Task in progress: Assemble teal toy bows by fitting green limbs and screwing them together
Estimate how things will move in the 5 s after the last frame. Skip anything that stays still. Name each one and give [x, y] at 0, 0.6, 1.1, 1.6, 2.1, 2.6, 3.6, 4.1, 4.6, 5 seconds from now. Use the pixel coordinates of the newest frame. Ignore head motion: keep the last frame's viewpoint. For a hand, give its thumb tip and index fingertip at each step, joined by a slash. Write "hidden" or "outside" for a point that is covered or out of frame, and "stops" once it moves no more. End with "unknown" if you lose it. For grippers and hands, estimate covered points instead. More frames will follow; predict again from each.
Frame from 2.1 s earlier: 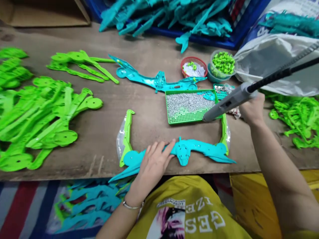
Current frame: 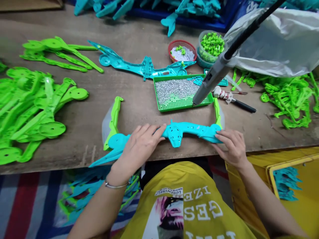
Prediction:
teal toy bow with green limbs: [175, 133] [174, 119] [167, 126] [153, 135] [147, 138] [164, 132] [151, 146] [161, 148] [174, 144] [169, 140]
left hand: [164, 137]/[166, 125] [105, 135]/[101, 122] [108, 141]/[108, 131] [195, 150]/[194, 149] [194, 149]/[191, 147] [196, 150]/[197, 146] [100, 156]/[119, 148] [116, 154]/[127, 146] [132, 150]/[138, 145] [132, 158]/[138, 145]

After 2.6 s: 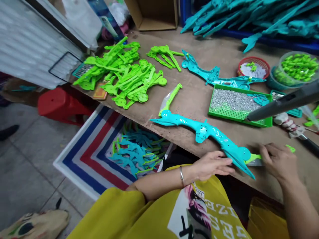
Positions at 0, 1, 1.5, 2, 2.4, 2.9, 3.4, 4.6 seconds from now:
teal toy bow with green limbs: [202, 131] [198, 134] [205, 139] [215, 143] [212, 137] [225, 144] [220, 134] [219, 132]
left hand: [232, 161]/[231, 159] [165, 123]/[173, 125] [173, 127]/[177, 126] [181, 130]/[184, 130] [179, 136]/[184, 129] [178, 139]/[182, 129] [173, 123]/[176, 120] [202, 124]/[206, 120]
right hand: [257, 146]/[260, 152] [170, 113]/[171, 106] [157, 110]/[162, 104] [161, 114]/[165, 116] [199, 140]/[195, 120] [233, 153]/[234, 130] [235, 142]/[234, 138] [249, 131]/[239, 136]

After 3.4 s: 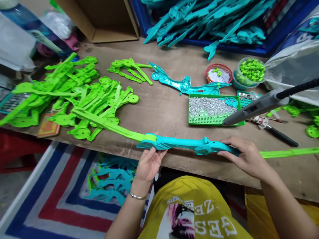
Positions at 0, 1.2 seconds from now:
left hand: [155, 146]/[157, 141] [185, 138]/[189, 132]
right hand: [220, 152]/[218, 146] [229, 136]/[222, 141]

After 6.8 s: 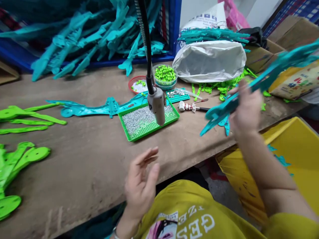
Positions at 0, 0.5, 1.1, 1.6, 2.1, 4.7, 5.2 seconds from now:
teal bow half shell: [254, 86] [196, 108] [194, 103] [195, 109] [167, 158] [153, 166] [154, 163]
teal bow half shell: [227, 119] [227, 119] [251, 102] [271, 94] [239, 97] [233, 97] [233, 97]
left hand: [155, 165]/[149, 150] [189, 143]/[188, 129] [184, 137]/[185, 125] [181, 144]/[182, 131] [122, 191]/[139, 170] [145, 173]/[137, 158] [147, 172]/[138, 157]
right hand: [247, 77]/[242, 88] [211, 121]/[209, 124] [245, 108]/[247, 102] [255, 105]/[262, 97] [229, 102]/[235, 99] unknown

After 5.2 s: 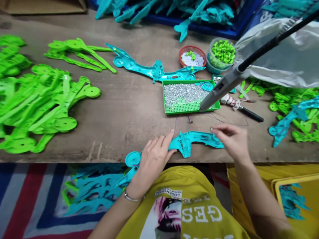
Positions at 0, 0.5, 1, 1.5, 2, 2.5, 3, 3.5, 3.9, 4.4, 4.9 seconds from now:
thin LED wire with switch: [190, 121] [190, 121] [190, 121] [190, 121] [190, 121] [190, 121] [190, 121] [190, 121] [191, 122] [196, 134] [196, 137]
left hand: [175, 148]/[173, 131] [179, 151]/[175, 133] [180, 152]/[177, 135] [177, 150]/[173, 134] [177, 149]/[173, 133] [177, 149]/[172, 133] [176, 150]/[173, 134] [173, 146]/[171, 129] [177, 144]/[174, 128] [196, 135]/[196, 134] [195, 139]/[197, 139]
right hand: [213, 129]/[212, 128] [208, 138]/[203, 137] [208, 139]/[203, 137] [230, 99]/[227, 96] [219, 73]/[217, 81] [213, 128]/[212, 127] [205, 136]/[203, 137] [202, 134]/[198, 132] [194, 125]/[191, 124] [199, 139]/[204, 136] [196, 142]/[204, 137]

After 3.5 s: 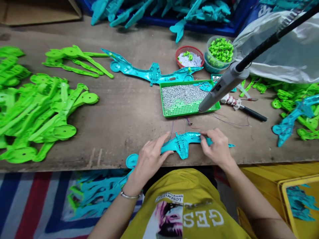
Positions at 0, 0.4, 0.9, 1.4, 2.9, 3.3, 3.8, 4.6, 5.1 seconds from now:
teal bow half shell: [182, 145] [180, 145] [178, 144] [178, 144] [178, 146] [172, 150] [170, 151] [172, 146] [174, 144]
thin LED wire with switch: [189, 123] [191, 123] [197, 137] [197, 140] [194, 119] [190, 122] [186, 124] [184, 126] [190, 124]
left hand: [172, 150]/[170, 133] [176, 148]/[173, 132] [196, 138]/[196, 137] [195, 142]/[197, 141] [139, 155]/[138, 157] [145, 149]/[145, 150] [149, 145]/[150, 146] [157, 148]/[149, 132] [171, 148]/[175, 145]
right hand: [202, 136]/[198, 134] [194, 127]/[191, 126] [199, 142]/[204, 139] [196, 146]/[204, 140] [231, 123]/[231, 124] [163, 153]/[147, 141] [152, 146]/[136, 139] [184, 129]/[177, 123] [182, 151]/[175, 139]

